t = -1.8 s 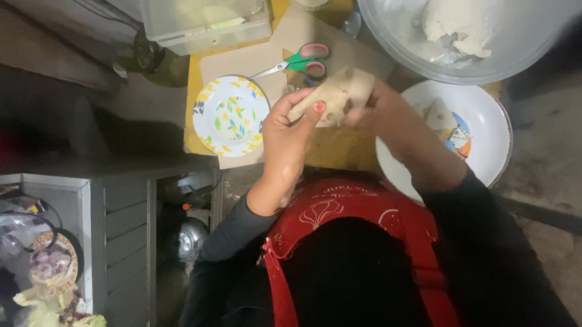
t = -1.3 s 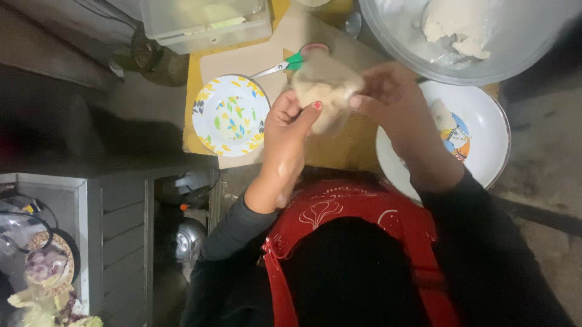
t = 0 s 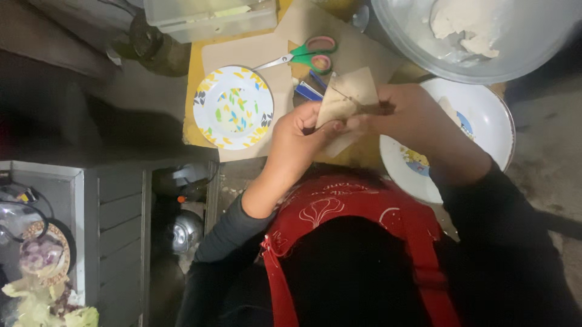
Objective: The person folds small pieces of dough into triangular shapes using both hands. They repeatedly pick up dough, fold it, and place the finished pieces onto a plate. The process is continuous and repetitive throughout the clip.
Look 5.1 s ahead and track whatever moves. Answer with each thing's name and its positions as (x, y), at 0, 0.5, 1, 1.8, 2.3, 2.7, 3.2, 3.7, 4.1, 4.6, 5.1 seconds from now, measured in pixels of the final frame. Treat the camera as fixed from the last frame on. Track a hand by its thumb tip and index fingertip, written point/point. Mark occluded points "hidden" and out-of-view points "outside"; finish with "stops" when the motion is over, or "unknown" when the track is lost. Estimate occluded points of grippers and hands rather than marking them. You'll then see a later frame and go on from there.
brown paper strip: (347, 102) (347, 103) (353, 104) (358, 107) (355, 102) (357, 105) (355, 104) (336, 112) (333, 102) (335, 106) (337, 107)
left hand: (339, 123)/(343, 110) (335, 123)/(340, 115) (337, 127)/(345, 121) (338, 134)/(341, 130) (334, 131)/(335, 117) (335, 122)/(339, 114) (331, 133)/(335, 110) (329, 118)/(326, 97) (332, 124)/(333, 113) (333, 125)/(335, 118) (332, 128)/(335, 124)
right hand: (355, 124)/(349, 107) (347, 123)/(340, 105) (350, 117)/(343, 111) (346, 115)/(344, 116) (347, 114)/(343, 112) (347, 127)/(339, 118) (353, 126)/(348, 114) (353, 121)/(348, 108) (349, 116)/(346, 111) (346, 117)/(345, 113) (346, 121)/(345, 117)

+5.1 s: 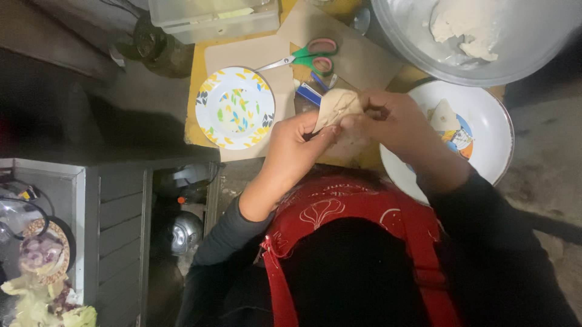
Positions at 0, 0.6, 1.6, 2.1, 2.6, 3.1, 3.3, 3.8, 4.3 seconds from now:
brown paper strip: (338, 109) (339, 116) (326, 112) (322, 124) (328, 127) (324, 137) (328, 142) (337, 150) (341, 125)
left hand: (334, 130)/(336, 126) (337, 137)/(338, 128) (325, 131)/(324, 112) (322, 145)/(321, 129) (323, 146)/(318, 121) (325, 132)/(324, 134) (330, 139)/(332, 140) (336, 147)/(337, 142) (328, 126)/(335, 117)
right hand: (348, 124)/(347, 119) (350, 112)/(348, 115) (339, 115)/(335, 102) (341, 134)/(336, 112) (338, 142)/(329, 110) (345, 136)/(348, 112) (345, 139)/(336, 120) (348, 137)/(346, 130) (507, 31)/(497, 22)

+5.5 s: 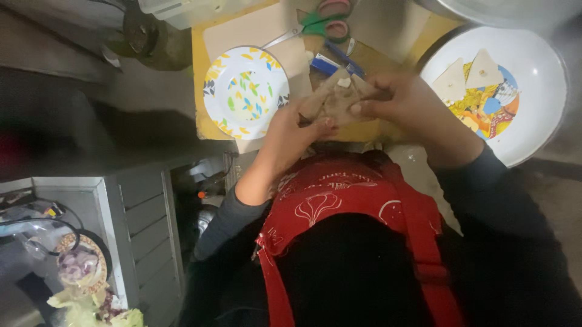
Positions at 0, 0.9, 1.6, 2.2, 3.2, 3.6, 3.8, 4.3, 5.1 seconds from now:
brown paper strip: (340, 100) (336, 107) (328, 101) (336, 107) (342, 96) (354, 106) (359, 96) (337, 59) (376, 62)
left hand: (329, 122)/(332, 94) (335, 121)/(331, 114) (331, 118)/(331, 120) (328, 115)/(318, 123) (319, 88)/(342, 84) (344, 124)/(356, 103) (343, 117)/(355, 108) (319, 99)/(320, 82) (312, 91)/(329, 77)
right hand: (354, 111)/(353, 100) (346, 107)/(345, 98) (351, 112)/(353, 109) (343, 123)/(344, 106) (349, 109)/(346, 90) (378, 100)/(374, 91) (376, 64)/(387, 47) (355, 97)/(357, 91) (397, 78)/(381, 46)

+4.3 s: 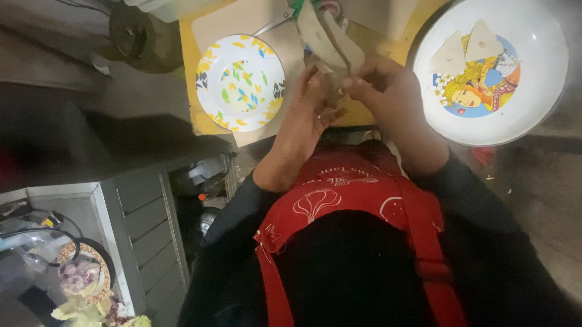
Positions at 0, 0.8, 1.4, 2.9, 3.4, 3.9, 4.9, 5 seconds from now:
brown paper strip: (331, 47) (370, 47) (371, 47) (313, 82) (305, 66) (297, 71) stops
triangular dough piece: hidden hidden (328, 79) (456, 90) (428, 100) (417, 97) (412, 104) (411, 102)
left hand: (313, 90)/(315, 72) (306, 82)/(323, 67) (300, 81)/(324, 72) (310, 82)/(311, 64) (352, 99)/(351, 65) (392, 129)/(403, 116) (386, 147)/(395, 134) (387, 147)/(399, 134)
right hand: (350, 85)/(353, 80) (392, 63)/(375, 30) (452, 41)/(445, 46) (469, 91)/(467, 87) (433, 103)/(446, 90) (434, 115)/(428, 105) (417, 119)/(417, 106) (415, 119)/(418, 107)

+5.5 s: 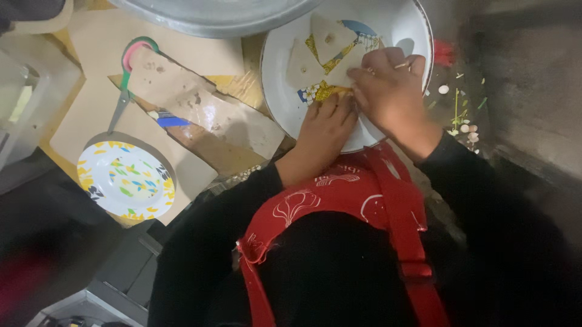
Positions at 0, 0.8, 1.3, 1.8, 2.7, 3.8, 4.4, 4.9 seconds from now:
triangular dough piece: (349, 69) (338, 84) (343, 76) (346, 81) (331, 78) (313, 79) (317, 98) (308, 98)
left hand: (345, 127)/(353, 105) (315, 72)/(338, 67) (332, 82)/(344, 72) (329, 80)/(340, 74) (293, 73)/(330, 72) (315, 79)/(334, 58) (314, 77)/(336, 68) (331, 89)/(324, 60)
right hand: (357, 90)/(355, 75) (360, 101)/(343, 84) (358, 103)/(343, 83) (352, 103)/(341, 82) (351, 83)/(348, 74) (352, 103)/(330, 77) (361, 87)/(352, 74) (340, 95)/(342, 49)

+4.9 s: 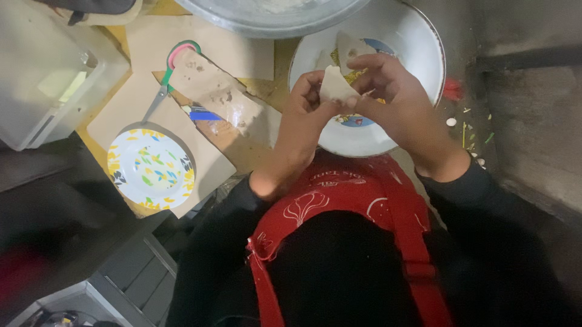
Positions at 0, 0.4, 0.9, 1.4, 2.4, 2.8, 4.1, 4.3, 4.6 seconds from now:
brown paper strip: (225, 101) (225, 101) (225, 101) (225, 101) (225, 123) (128, 159) (94, 199) (74, 210) (39, 217)
triangular dough piece: (336, 87) (340, 85) (357, 89) (402, 66) (335, 142) stops
left hand: (342, 101)/(336, 76) (342, 99)/(337, 77) (351, 104)/(345, 78) (294, 109)/(290, 81) (255, 145)/(237, 119) (217, 141)/(228, 119) (90, 199)/(89, 179) (108, 184)/(106, 163) (97, 180)/(112, 162)
right hand: (350, 106)/(353, 67) (354, 103)/(354, 67) (365, 99)/(357, 88) (408, 63)/(413, 44) (268, 107)/(265, 86) (208, 157)/(171, 102) (216, 137)/(211, 131) (171, 166)/(148, 155) (137, 195)/(93, 174)

